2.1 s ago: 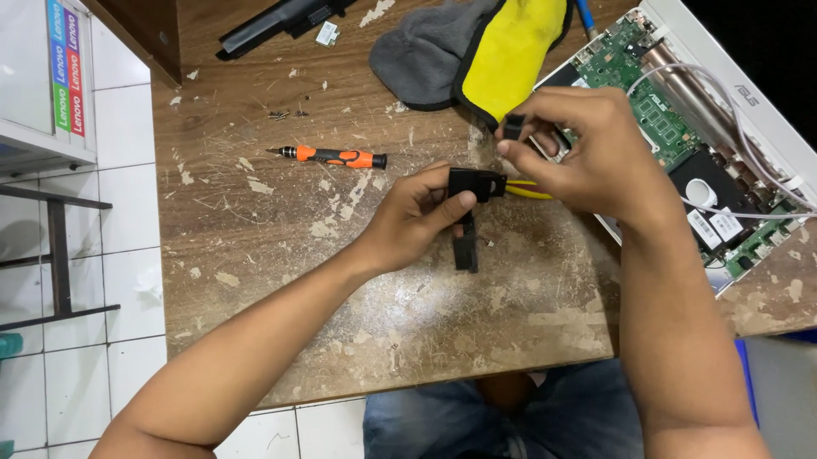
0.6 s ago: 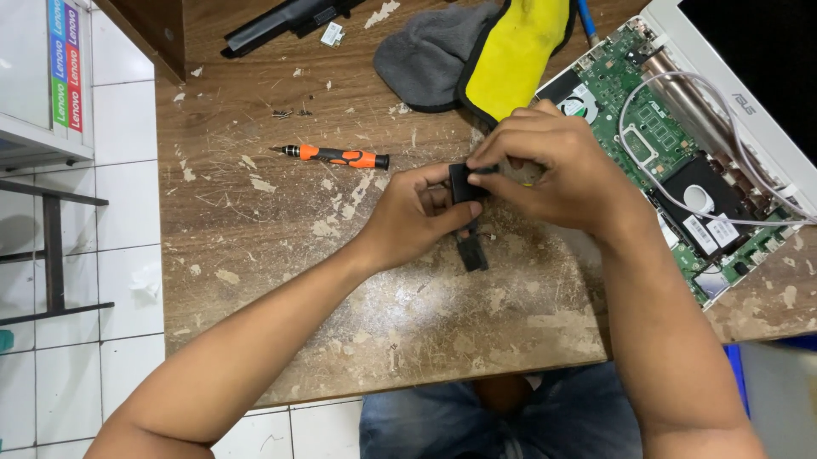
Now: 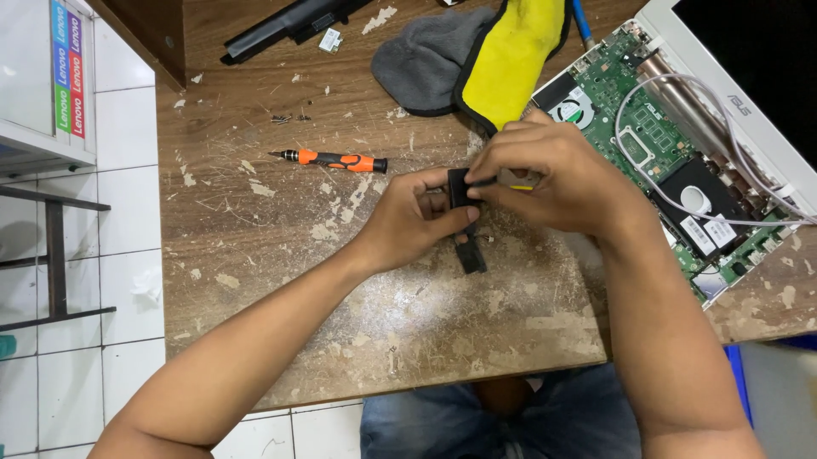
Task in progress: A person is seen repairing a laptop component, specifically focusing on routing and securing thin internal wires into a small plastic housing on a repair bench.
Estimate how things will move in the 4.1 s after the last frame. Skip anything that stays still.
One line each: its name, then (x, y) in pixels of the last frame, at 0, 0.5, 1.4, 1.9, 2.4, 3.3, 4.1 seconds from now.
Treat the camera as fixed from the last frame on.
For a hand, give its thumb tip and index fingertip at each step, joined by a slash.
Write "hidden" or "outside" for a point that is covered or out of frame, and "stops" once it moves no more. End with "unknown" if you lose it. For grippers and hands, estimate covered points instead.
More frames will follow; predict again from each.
black plastic speaker housing: (462, 190) (466, 192) (454, 189) (455, 185) (449, 183) (451, 179) (451, 176)
small flat black tool: (485, 181) (483, 164) (478, 180) (476, 171) (477, 182) (488, 171) (497, 162)
left hand: (476, 217)/(480, 197) (476, 218)/(484, 194) (473, 211)/(482, 189) (469, 207)/(479, 190) (469, 203)/(469, 161) (464, 197)/(450, 159) (464, 197)/(467, 144)
right hand: (473, 197)/(474, 188) (476, 174)/(480, 170) (464, 200)/(461, 185) (461, 191)/(470, 183) (450, 194)/(470, 191) (465, 186)/(482, 182) (469, 175)/(488, 174)

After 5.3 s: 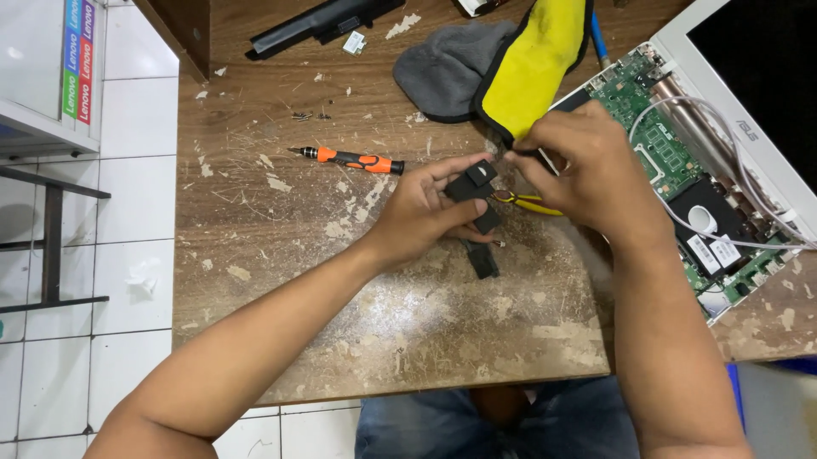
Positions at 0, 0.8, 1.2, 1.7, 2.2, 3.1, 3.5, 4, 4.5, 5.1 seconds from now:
black plastic speaker housing: (472, 186) (485, 198) (480, 197) (484, 199) (482, 197) (470, 194) (480, 194) (484, 201) (477, 189) (476, 185)
small flat black tool: (526, 153) (522, 156) (506, 163) (526, 143) (521, 162) (499, 172) (501, 162) (504, 161) (506, 173) (522, 176)
left hand: (485, 210)/(492, 159) (488, 220)/(495, 186) (482, 221)/(488, 180) (486, 220)/(493, 181) (483, 220)/(489, 177) (479, 211)/(489, 172) (486, 212)/(489, 167) (497, 244)/(496, 161) (496, 228)/(482, 161) (490, 215)/(482, 164)
right hand: (506, 160)/(520, 162) (501, 167)/(516, 169) (486, 179)/(507, 179) (508, 149)/(533, 153) (493, 178)/(508, 174) (479, 193)/(499, 192) (481, 177)/(501, 175) (485, 172)/(508, 171) (484, 198)/(513, 194) (492, 185)/(501, 180)

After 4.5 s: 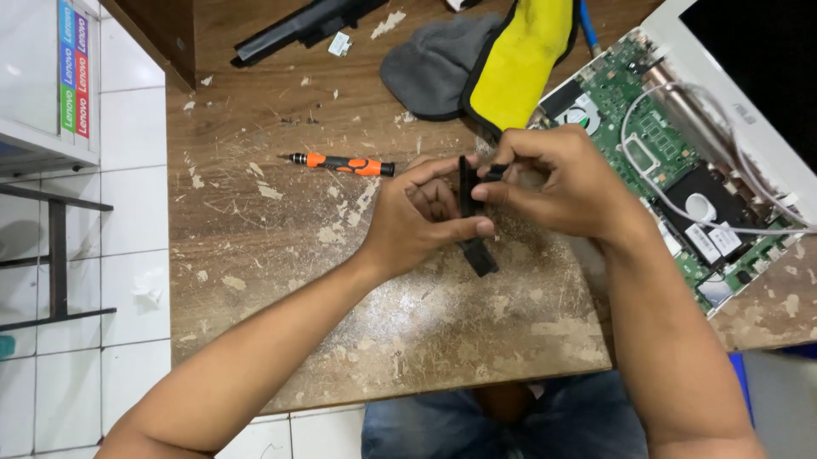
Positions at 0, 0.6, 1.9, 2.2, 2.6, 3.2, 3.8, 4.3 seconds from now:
black plastic speaker housing: (467, 189) (466, 185) (471, 192) (482, 201) (483, 204) (481, 200) (480, 198) (475, 194)
small flat black tool: (495, 171) (510, 174) (512, 170) (529, 159) (526, 164) (531, 156) (528, 146) (510, 162)
left hand: (488, 227)/(472, 160) (482, 215)/(472, 163) (488, 233)/(480, 171) (490, 246)/(479, 171) (496, 252)/(486, 170) (496, 248)/(486, 168) (497, 246)/(484, 168) (490, 237)/(477, 166)
right hand: (475, 197)/(504, 193) (481, 184)/(489, 179) (487, 182)/(492, 177) (498, 169)/(509, 158) (495, 177)/(509, 169) (504, 176)/(518, 167) (508, 164)/(519, 156) (492, 182)/(505, 176)

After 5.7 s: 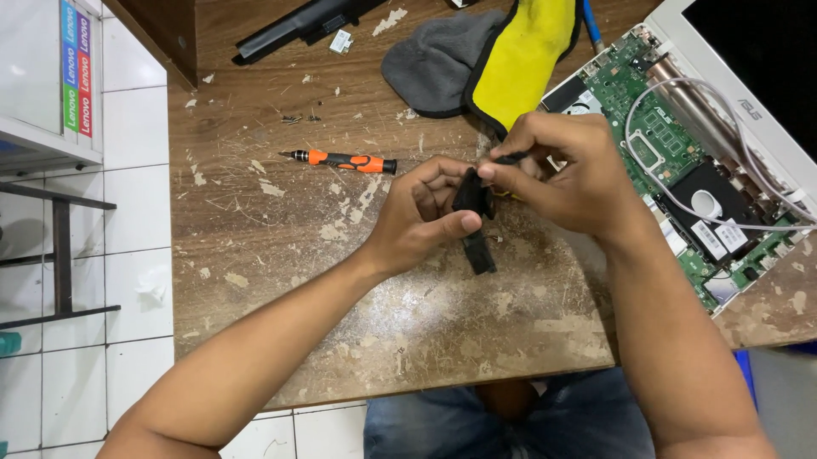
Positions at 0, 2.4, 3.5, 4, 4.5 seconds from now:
black plastic speaker housing: (471, 196) (496, 176) (460, 180) (457, 176) (453, 174)
small flat black tool: (509, 158) (507, 110) (491, 131) (502, 156) (496, 158)
right hand: (484, 169)/(498, 161) (490, 124)/(509, 135) (474, 138)/(502, 149) (474, 168)/(474, 161) (475, 170)/(475, 167)

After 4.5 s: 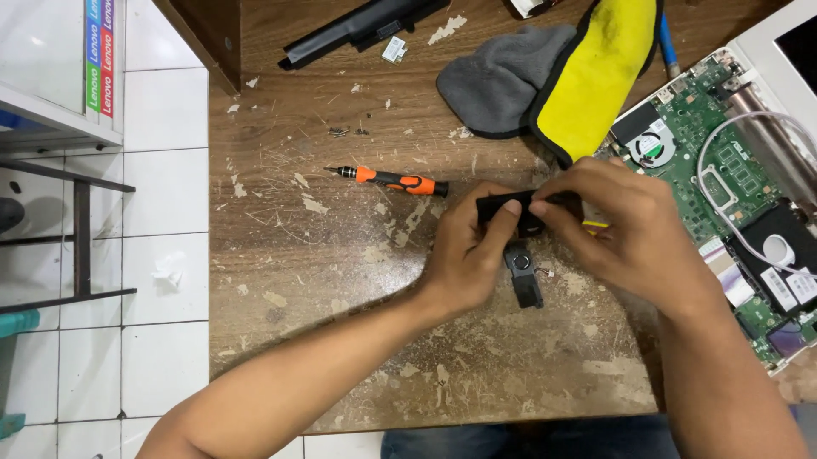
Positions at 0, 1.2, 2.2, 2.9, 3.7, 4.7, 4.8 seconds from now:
black plastic speaker housing: (513, 209) (515, 209) (523, 214) (540, 209) (535, 209) (542, 205) (541, 204)
small flat black tool: (566, 199) (561, 190) (581, 188) (581, 183) (579, 190) (587, 184) (585, 183)
left hand: (515, 205)/(526, 207) (511, 204)/(508, 216) (527, 212)/(521, 219) outside (364, 48)/(349, 58) outside outside
right hand: (540, 209)/(541, 206) (544, 193)/(528, 180) (550, 204)/(545, 199) (561, 206)/(550, 204) (555, 210)/(545, 207) (560, 204)/(551, 204) (561, 204)/(551, 202)

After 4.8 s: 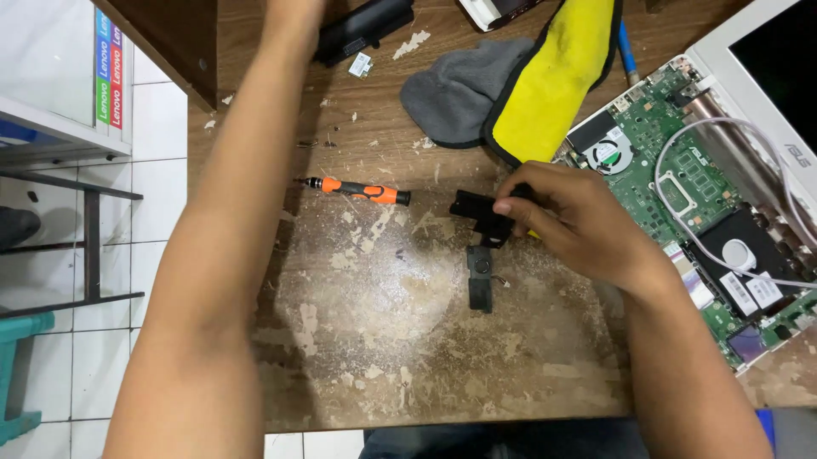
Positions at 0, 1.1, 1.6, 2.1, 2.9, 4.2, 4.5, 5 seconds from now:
black plastic speaker housing: (483, 212) (469, 216) (469, 219) (467, 218) (467, 218) (470, 219) (479, 230) (478, 240)
small flat black tool: (522, 191) (507, 205) hidden hidden hidden hidden hidden hidden
left hand: outside/(333, 20) (467, 207)/(481, 216) (462, 207)/(480, 220) (459, 204)/(482, 220) (458, 202)/(481, 222) (466, 207)/(480, 226) (486, 236)/(489, 229) (482, 248)/(484, 256)
right hand: (500, 211)/(493, 209) (474, 219)/(481, 207) (479, 218)/(488, 218) (487, 211)/(490, 218) (488, 211)/(492, 216) (487, 213)/(485, 213) (487, 209)/(483, 206) (482, 216)/(474, 211)

